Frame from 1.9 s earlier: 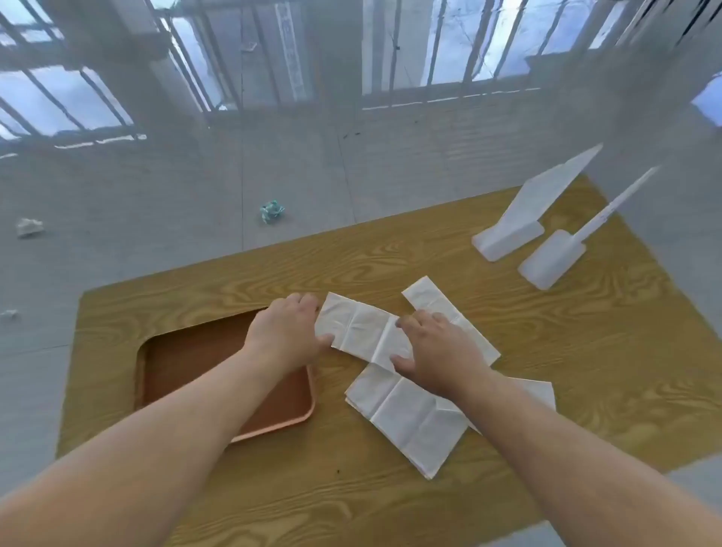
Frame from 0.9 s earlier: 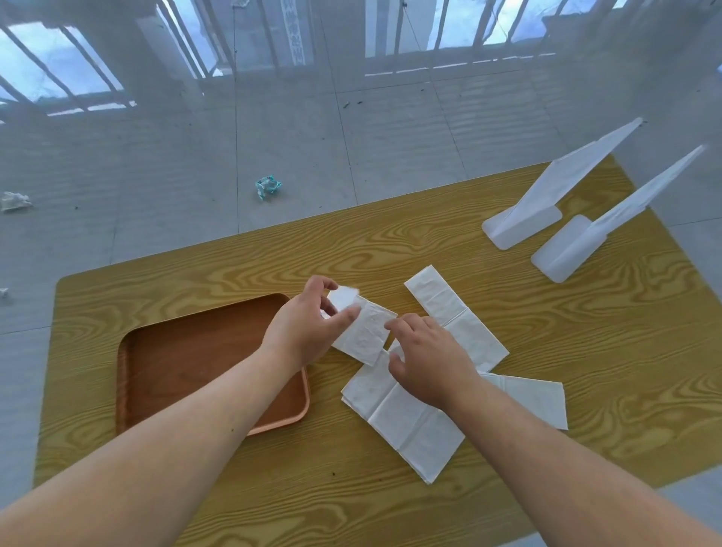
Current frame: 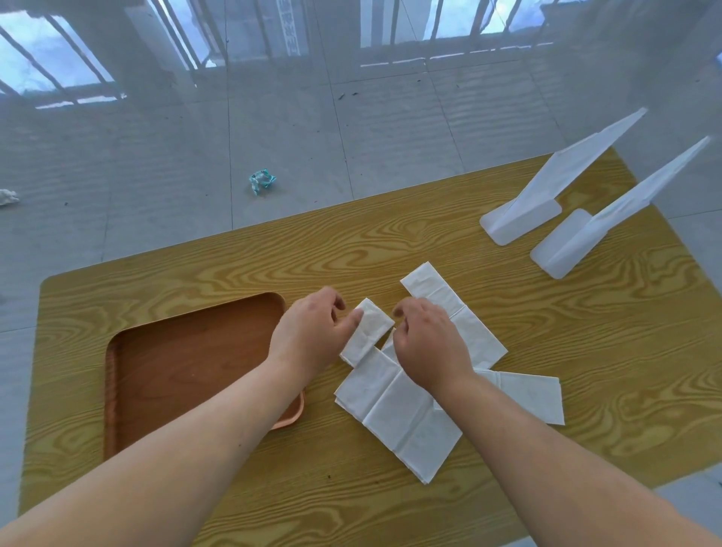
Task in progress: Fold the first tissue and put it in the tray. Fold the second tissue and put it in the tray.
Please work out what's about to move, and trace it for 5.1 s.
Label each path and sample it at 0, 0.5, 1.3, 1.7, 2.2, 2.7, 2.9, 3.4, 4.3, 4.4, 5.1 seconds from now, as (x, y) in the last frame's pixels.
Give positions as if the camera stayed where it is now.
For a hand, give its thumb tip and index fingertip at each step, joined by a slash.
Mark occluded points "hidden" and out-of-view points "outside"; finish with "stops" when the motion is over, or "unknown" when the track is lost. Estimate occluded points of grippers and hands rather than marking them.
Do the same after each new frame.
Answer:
white paper tissue: (367, 330) (374, 329) (238, 368) (235, 370) (217, 370) stops
white paper tissue: (398, 414) (398, 414) (398, 414) (398, 414) (400, 412) (381, 395) (378, 394) (379, 394) (394, 396) (405, 392) (385, 392)
left hand: (365, 312)/(346, 310) (354, 339)/(352, 332) (191, 362)/(183, 377) (184, 367)/(172, 372) (366, 417)/(378, 382) (354, 376)/(322, 353) (343, 374)/(335, 374) (348, 368)/(332, 366) (373, 382)/(372, 382) (400, 420)/(391, 398) (369, 383)/(362, 369)
right hand: (405, 323)/(396, 315) (382, 336)/(388, 298) (249, 372)/(256, 386) (237, 370)/(252, 381) (429, 420)/(439, 387) (421, 421)/(416, 394) (416, 416)/(410, 393) (420, 415)/(411, 387) (429, 406)/(419, 396) (441, 400)/(433, 393) (408, 392)/(398, 380)

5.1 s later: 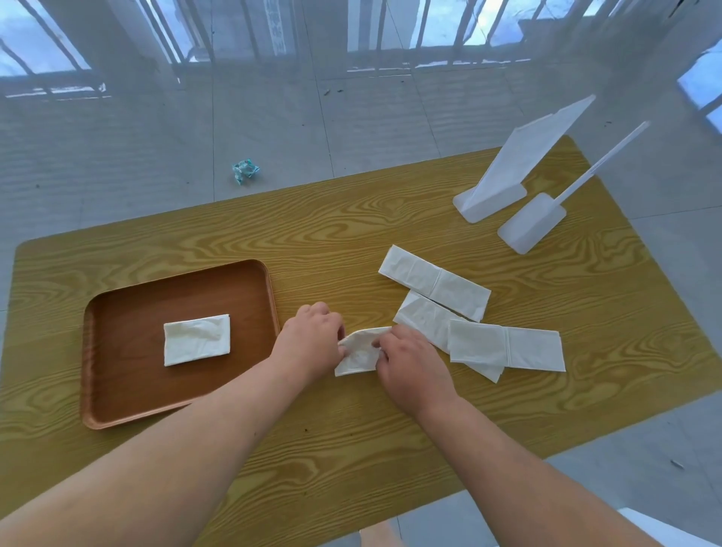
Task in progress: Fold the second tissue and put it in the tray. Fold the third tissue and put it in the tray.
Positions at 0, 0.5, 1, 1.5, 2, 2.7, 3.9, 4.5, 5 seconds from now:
white paper tissue: (361, 351) (322, 337) (221, 342) (222, 339) (195, 339) (195, 339) (195, 339) (195, 339) hidden
white paper tissue: (439, 328) (439, 328) (439, 328) (439, 328) (428, 336) (363, 325) (378, 328) (264, 325) (219, 337)
left hand: (347, 343)/(340, 331) (294, 329)/(296, 315) (175, 326)/(168, 344) (186, 321)/(174, 332) (343, 336)/(332, 325) (313, 321)/(310, 322) (371, 324)/(366, 304) (227, 320)/(231, 336) (169, 339)/(160, 356)
right hand: (383, 349)/(374, 340) (341, 333)/(351, 342) (234, 326)/(239, 339) (241, 311)/(253, 326) (376, 344)/(385, 315) (409, 351)/(406, 324) (387, 324)/(418, 299) (275, 324)/(274, 338) (222, 320)/(230, 334)

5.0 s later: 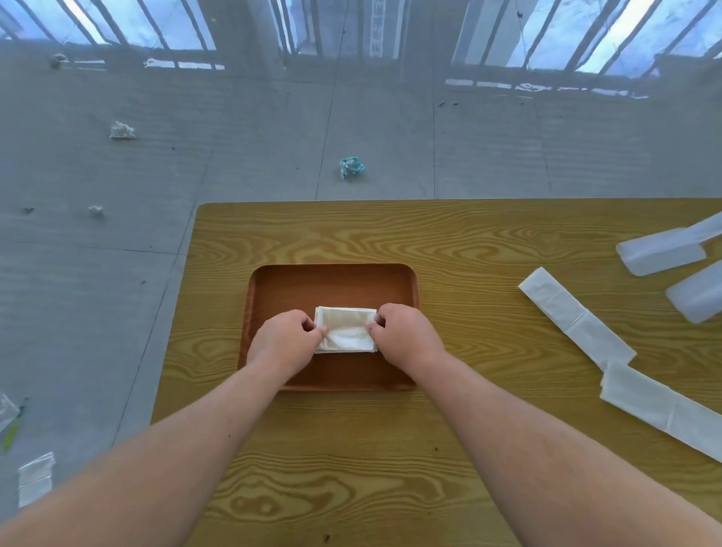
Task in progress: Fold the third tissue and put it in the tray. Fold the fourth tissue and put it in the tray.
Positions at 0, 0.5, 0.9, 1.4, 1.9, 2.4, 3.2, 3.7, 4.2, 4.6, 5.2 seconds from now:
white paper tissue: (345, 329) (354, 332) (326, 324) (326, 324) (326, 324) (326, 324) (326, 324) (326, 324) (326, 324) (326, 324) hidden
white paper tissue: (576, 318) (576, 318) (570, 320) (502, 356) (527, 370) (546, 359) (367, 330) (371, 331) (333, 331) (343, 326) (343, 325)
left hand: (323, 324)/(312, 338) (345, 315)/(338, 325) (467, 334)/(451, 326) (463, 336)/(441, 326) (512, 338)/(484, 345) (525, 371)/(520, 360) (355, 340)/(360, 328) (351, 342)/(365, 328) (313, 319)/(309, 327) (322, 323)/(318, 330) (321, 319)/(305, 332)
right hand: (376, 319)/(382, 335) (407, 309)/(414, 309) (534, 346)/(556, 323) (523, 390)/(514, 357) (586, 385)/(575, 364) (555, 374)/(574, 358) (381, 334)/(377, 335) (372, 322)/(350, 324) (344, 342)/(339, 343) (360, 330)/(355, 336) (365, 325)/(378, 338)

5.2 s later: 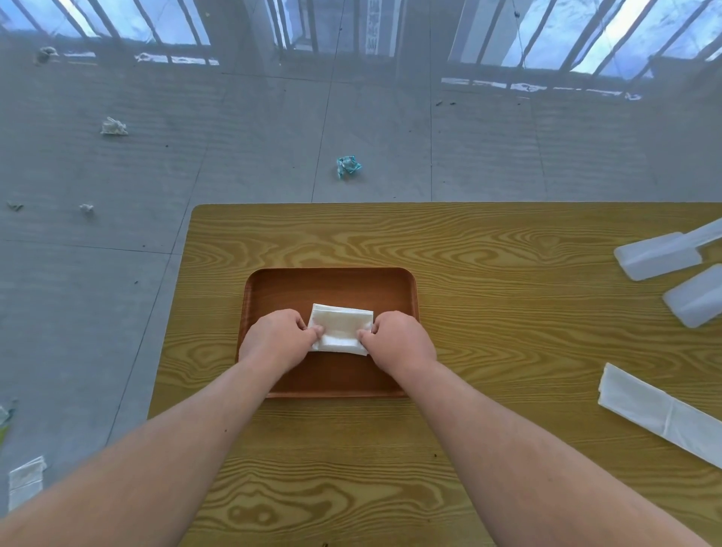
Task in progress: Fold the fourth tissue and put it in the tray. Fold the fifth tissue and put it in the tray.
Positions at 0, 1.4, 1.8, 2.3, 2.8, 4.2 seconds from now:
white paper tissue: (667, 416) (486, 358) (501, 371) (503, 384) (480, 322) (343, 328)
left hand: (319, 324)/(303, 337) (461, 341)/(455, 336) (526, 311)/(509, 338) (511, 366)/(510, 362) (480, 324)/(477, 313) (316, 318)/(306, 331)
right hand: (364, 330)/(377, 343) (532, 394)/(520, 362) (571, 388)/(555, 372) (553, 393)/(560, 380) (505, 326)/(492, 323) (361, 326)/(370, 342)

